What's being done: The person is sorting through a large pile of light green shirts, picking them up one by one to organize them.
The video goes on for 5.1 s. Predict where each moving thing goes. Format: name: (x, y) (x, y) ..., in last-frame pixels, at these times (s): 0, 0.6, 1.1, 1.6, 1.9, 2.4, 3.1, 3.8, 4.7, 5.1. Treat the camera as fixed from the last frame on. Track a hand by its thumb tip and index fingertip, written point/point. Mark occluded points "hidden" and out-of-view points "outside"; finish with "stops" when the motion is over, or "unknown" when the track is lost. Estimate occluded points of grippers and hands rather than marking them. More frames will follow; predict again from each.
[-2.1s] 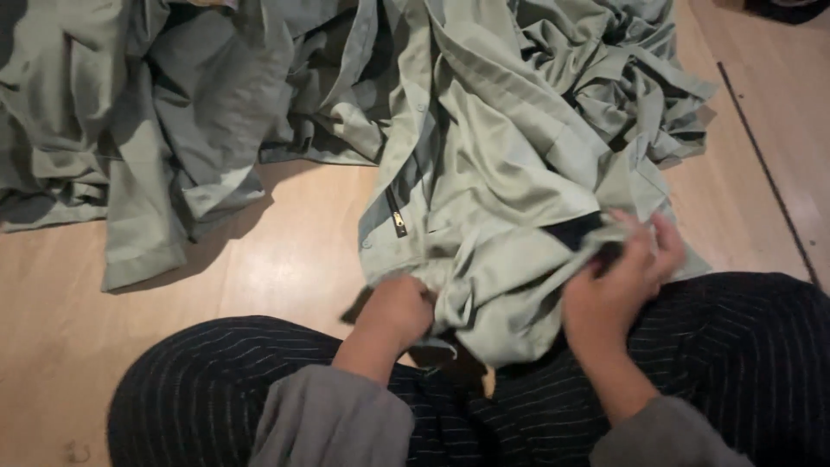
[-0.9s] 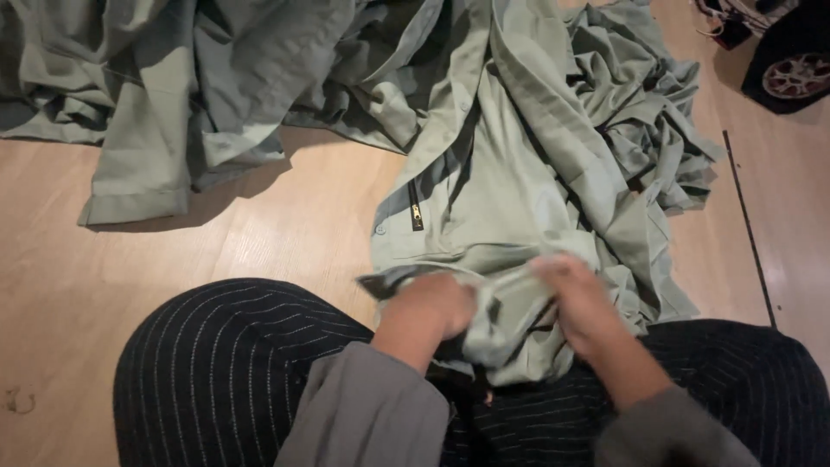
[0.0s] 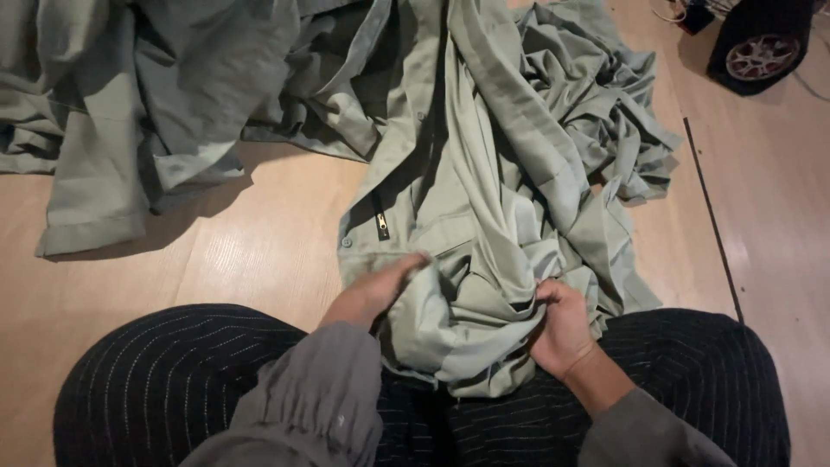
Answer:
light green shirt with zipper and red-white patch: (473, 214) (471, 217) (468, 224) (472, 230) (460, 234) (462, 213) (468, 212) (474, 222) (465, 217) (462, 218)
left hand: (434, 256)/(395, 277) (421, 230)/(391, 263) (431, 302)/(414, 292) (343, 203)/(347, 215) (304, 189)/(319, 186) (389, 230)/(364, 244) (325, 229)/(311, 256) (481, 296)/(420, 259) (465, 329)/(407, 211) (439, 245)/(384, 207)
right hand: (534, 290)/(503, 269) (520, 301)/(510, 286) (512, 304)/(508, 293) (559, 256)/(568, 248) (518, 261)/(545, 238) (451, 272)/(455, 228) (559, 211)/(547, 214) (546, 271)/(556, 277) (513, 234)/(520, 228) (492, 255)/(500, 250)

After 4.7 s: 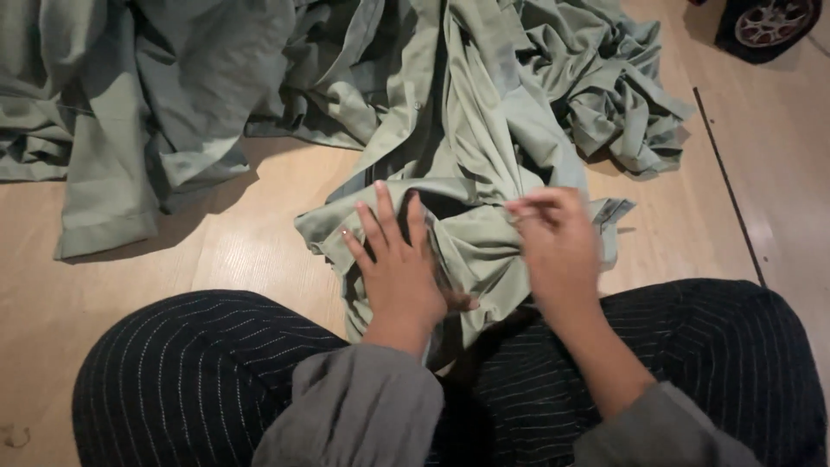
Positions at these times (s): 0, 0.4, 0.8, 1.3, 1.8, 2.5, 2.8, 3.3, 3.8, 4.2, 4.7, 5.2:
left hand: (475, 309)/(410, 193) (444, 225)/(387, 190) (430, 201)/(368, 189) (412, 220)/(393, 249) (455, 252)/(444, 240) (448, 289)/(460, 221) (448, 296)/(449, 221) (458, 240)/(440, 239) (444, 224)/(446, 253) (399, 210)/(411, 225) (480, 242)/(461, 242) (488, 245)/(494, 254)
right hand: (519, 209)/(526, 203) (500, 235)/(508, 230) (562, 226)/(570, 238) (559, 236)/(552, 244) (483, 250)/(495, 220) (488, 246)/(505, 247) (491, 248)/(494, 250) (480, 281)/(480, 281) (527, 231)/(528, 226) (528, 228)/(528, 219) (488, 255)/(496, 240) (516, 265)/(533, 247)

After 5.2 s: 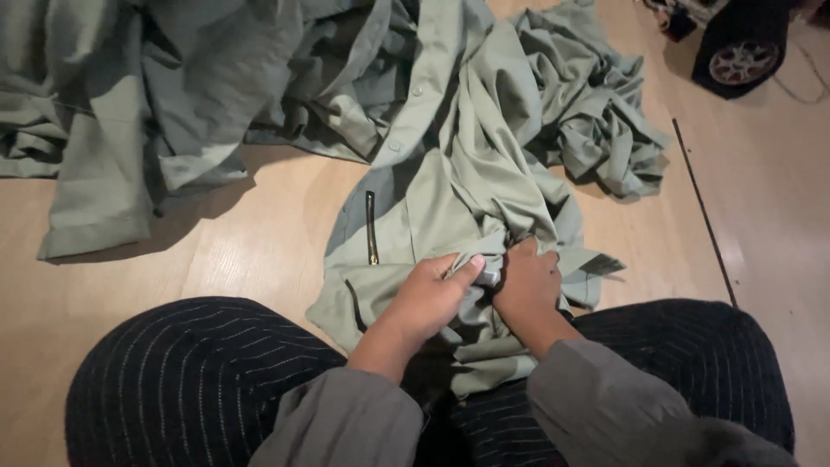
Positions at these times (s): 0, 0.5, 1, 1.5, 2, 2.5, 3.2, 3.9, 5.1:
left hand: (483, 259)/(488, 267) (494, 267)/(459, 241) (488, 343)/(451, 268) (492, 281)/(438, 270) (399, 277)/(395, 237) (500, 317)/(439, 265) (420, 257)/(421, 265) (442, 256)/(413, 251) (434, 249)/(435, 253)
right hand: (507, 278)/(524, 261) (502, 295)/(501, 286) (480, 300)/(487, 292) (495, 284)/(500, 291) (515, 308)/(508, 311) (471, 281)/(499, 249) (490, 284)/(488, 279) (514, 280)/(497, 279) (509, 270)/(514, 274)

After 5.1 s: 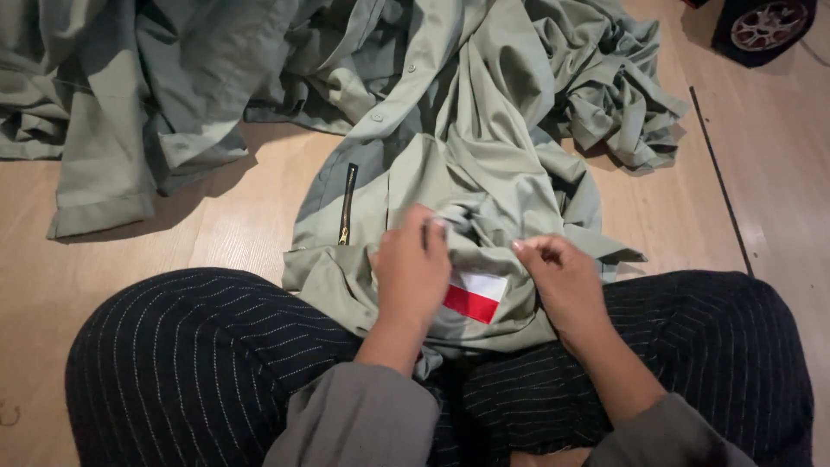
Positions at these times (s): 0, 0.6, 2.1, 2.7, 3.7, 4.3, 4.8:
left hand: (435, 223)/(437, 228) (439, 218)/(448, 221) (445, 219)/(441, 219) (423, 222)/(431, 224) (428, 225)/(425, 221) (435, 205)/(419, 209) (414, 210)/(427, 219)
right hand: (514, 244)/(519, 249) (502, 257)/(497, 246) (563, 249)/(567, 237) (567, 227)/(564, 225) (507, 265)/(516, 254) (604, 231)/(599, 222) (572, 226)/(560, 231)

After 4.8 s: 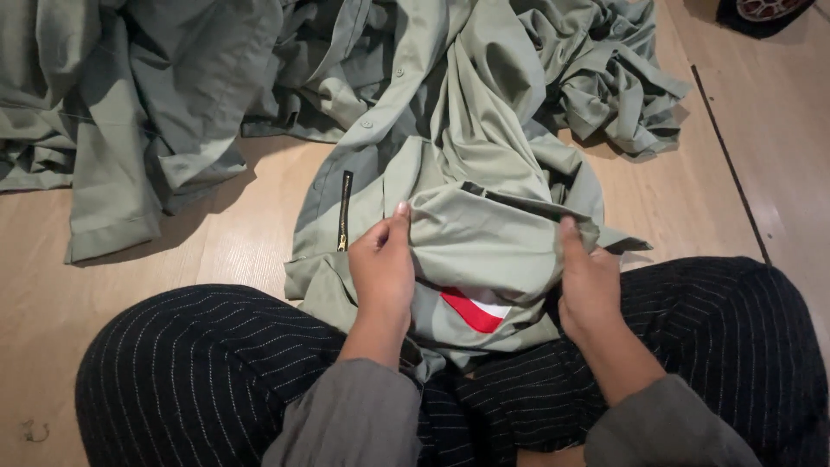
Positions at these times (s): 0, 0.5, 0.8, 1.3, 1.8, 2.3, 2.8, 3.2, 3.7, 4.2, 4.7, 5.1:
light green shirt with zipper and red-white patch: (456, 205) (458, 204) (457, 206) (458, 198) (453, 187) (428, 190) (434, 180) (419, 190) (417, 213) (437, 200) (441, 216) (416, 218)
left hand: (404, 214)/(418, 222) (500, 303)/(444, 198) (470, 300)/(476, 253) (451, 317)/(463, 267) (378, 204)/(386, 193) (431, 278)/(434, 233) (401, 222)/(417, 199) (442, 258)/(416, 213) (434, 218)/(327, 216) (417, 201)/(410, 177) (418, 191)/(348, 159) (372, 208)/(373, 213)
right hand: (565, 219)/(556, 225) (505, 274)/(493, 266) (535, 224)/(530, 242) (534, 234)/(538, 227) (472, 264)/(472, 286) (504, 231)/(452, 210) (461, 280)/(479, 250) (464, 228)/(482, 198) (447, 296)/(481, 229) (480, 235)/(522, 212) (421, 321)/(460, 329) (486, 216)/(482, 198)

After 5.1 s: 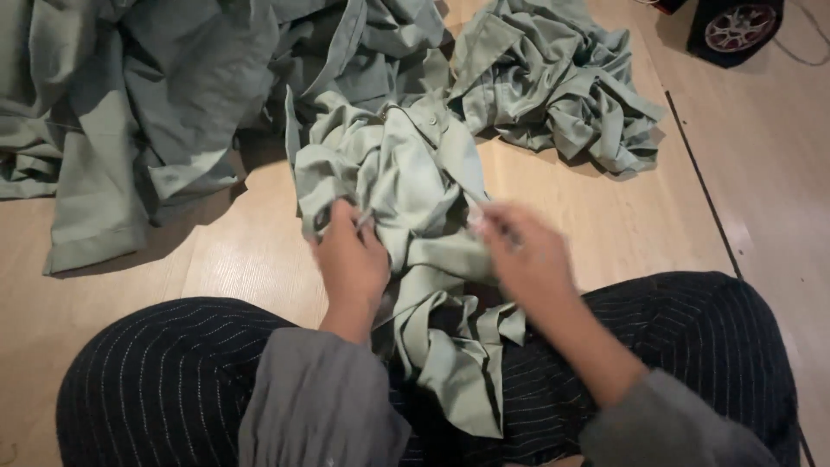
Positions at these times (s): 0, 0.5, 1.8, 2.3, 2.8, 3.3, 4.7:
light green shirt with zipper and red-white patch: (409, 233) (399, 236) (420, 241) (415, 236) (424, 252) (429, 256) (410, 234)
left hand: (365, 223)/(365, 228) (314, 226)/(291, 221) (322, 227)/(307, 169) (257, 217)/(235, 203) (328, 262)/(310, 271) (377, 205)/(305, 176) (252, 166)/(234, 176)
right hand: (477, 233)/(473, 215) (427, 282)/(449, 223) (516, 205)/(518, 174) (553, 195)/(558, 195) (525, 204)/(525, 213) (476, 247)/(472, 236) (542, 222)/(537, 222)

